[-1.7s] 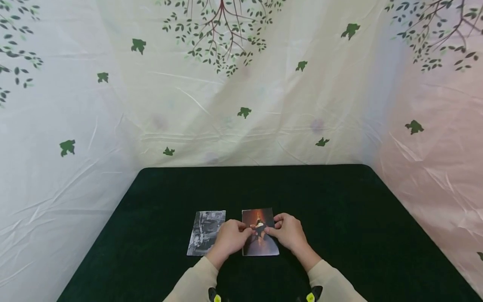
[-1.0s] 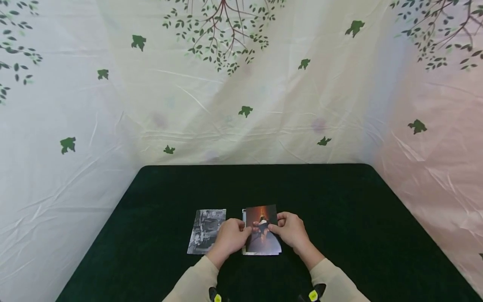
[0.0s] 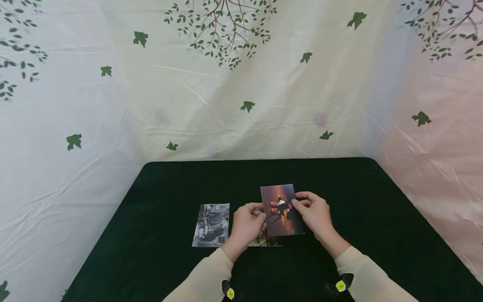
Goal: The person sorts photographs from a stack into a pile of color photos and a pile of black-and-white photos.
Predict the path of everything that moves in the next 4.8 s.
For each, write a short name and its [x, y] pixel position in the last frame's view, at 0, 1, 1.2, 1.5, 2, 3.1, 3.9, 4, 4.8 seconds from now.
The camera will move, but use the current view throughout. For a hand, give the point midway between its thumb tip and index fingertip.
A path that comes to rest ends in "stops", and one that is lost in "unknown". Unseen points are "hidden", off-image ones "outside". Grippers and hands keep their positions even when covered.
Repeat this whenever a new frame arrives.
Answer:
dark orange color photo: [282, 210] [314, 222] [311, 222] [310, 221] [311, 223] stops
left hand: [266, 210] [299, 220] [297, 220] [298, 222] [299, 226] [299, 226] [283, 213] [272, 209] [248, 210]
right hand: [295, 198] [326, 209] [323, 210] [323, 211] [322, 213] [322, 214] [325, 211] [324, 210] [276, 216]

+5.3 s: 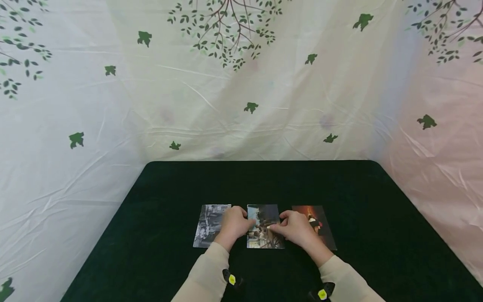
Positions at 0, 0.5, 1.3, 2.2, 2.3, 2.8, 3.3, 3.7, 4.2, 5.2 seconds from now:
color photo of outdoor scene: [265, 226] [264, 225] [272, 227] [272, 226] [273, 226] [273, 224] [276, 216] [279, 212] [283, 213] [325, 233]
left hand: [252, 219] [251, 219] [252, 220] [252, 219] [253, 219] [252, 216] [254, 208] [257, 205] [260, 205] [300, 216]
right hand: [276, 222] [275, 223] [277, 227] [279, 223] [279, 223] [280, 218] [285, 209] [288, 204] [291, 203] [331, 215]

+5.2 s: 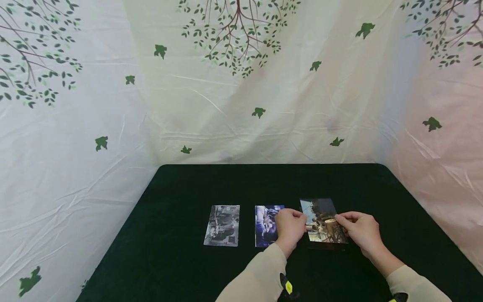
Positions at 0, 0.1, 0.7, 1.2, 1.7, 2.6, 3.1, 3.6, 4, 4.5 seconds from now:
color photo of outdoor scene: [323, 221] [324, 221] [322, 223] [322, 225] [322, 223] [327, 228] stops
blue and white color photo: [269, 226] [269, 226] [269, 226] [269, 226] [269, 226] [269, 226] [269, 226] [269, 226] [269, 226] [278, 232]
left hand: [306, 215] [306, 216] [306, 221] [304, 224] [303, 225] [306, 226] [309, 224] [267, 208] [256, 217] [259, 225]
right hand: [337, 215] [337, 217] [336, 222] [336, 224] [335, 224] [337, 227] [337, 226] [337, 220] [297, 221] [287, 223]

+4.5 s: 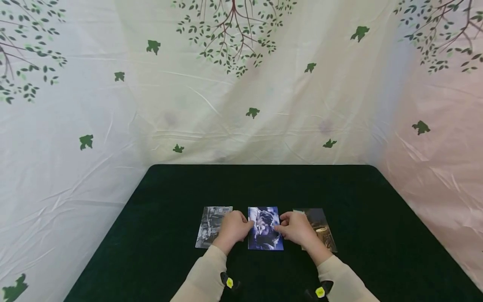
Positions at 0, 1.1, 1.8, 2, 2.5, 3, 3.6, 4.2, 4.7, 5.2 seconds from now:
blue and white color photo: [265, 228] [265, 228] [265, 227] [265, 227] [263, 226] [263, 225] [263, 222] [269, 217] [276, 212] [308, 215]
left hand: [251, 224] [256, 228] [256, 227] [254, 226] [251, 224] [249, 220] [249, 215] [254, 214] [262, 209] [292, 211]
right hand: [278, 223] [278, 225] [278, 224] [277, 224] [277, 224] [278, 223] [279, 219] [283, 211] [293, 208] [324, 210]

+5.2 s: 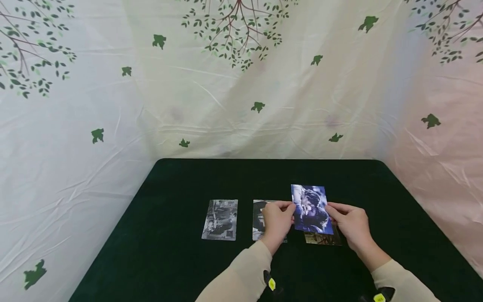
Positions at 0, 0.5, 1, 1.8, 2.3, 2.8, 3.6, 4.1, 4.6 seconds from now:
blue and white color photo: [311, 209] [321, 218] [320, 221] stops
black-and-white photo of person in stripes: [260, 220] [260, 220] [260, 220] [260, 220] [260, 220] [260, 220] [260, 220] [260, 220] [271, 209]
left hand: [296, 204] [306, 213] [305, 219] [304, 220] [305, 221] [304, 222] [269, 199] [254, 211] [257, 215]
right hand: [328, 205] [335, 211] [333, 217] [332, 219] [332, 221] [332, 221] [318, 213] [282, 218] [281, 220]

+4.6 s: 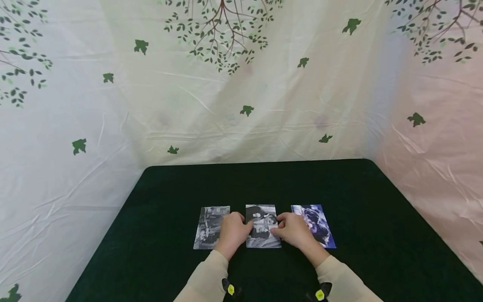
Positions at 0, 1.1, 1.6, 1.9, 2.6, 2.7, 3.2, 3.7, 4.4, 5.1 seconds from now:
black-and-white photo of person in stripes: [263, 226] [260, 224] [259, 223] [259, 222] [258, 215] [258, 214] [260, 211] [260, 212] [251, 213] [227, 220]
left hand: [250, 221] [250, 222] [248, 223] [247, 220] [244, 210] [244, 209] [245, 207] [245, 206] [235, 207] [211, 216]
right hand: [275, 225] [273, 224] [273, 225] [273, 224] [274, 215] [274, 214] [276, 209] [276, 211] [268, 211] [244, 215]

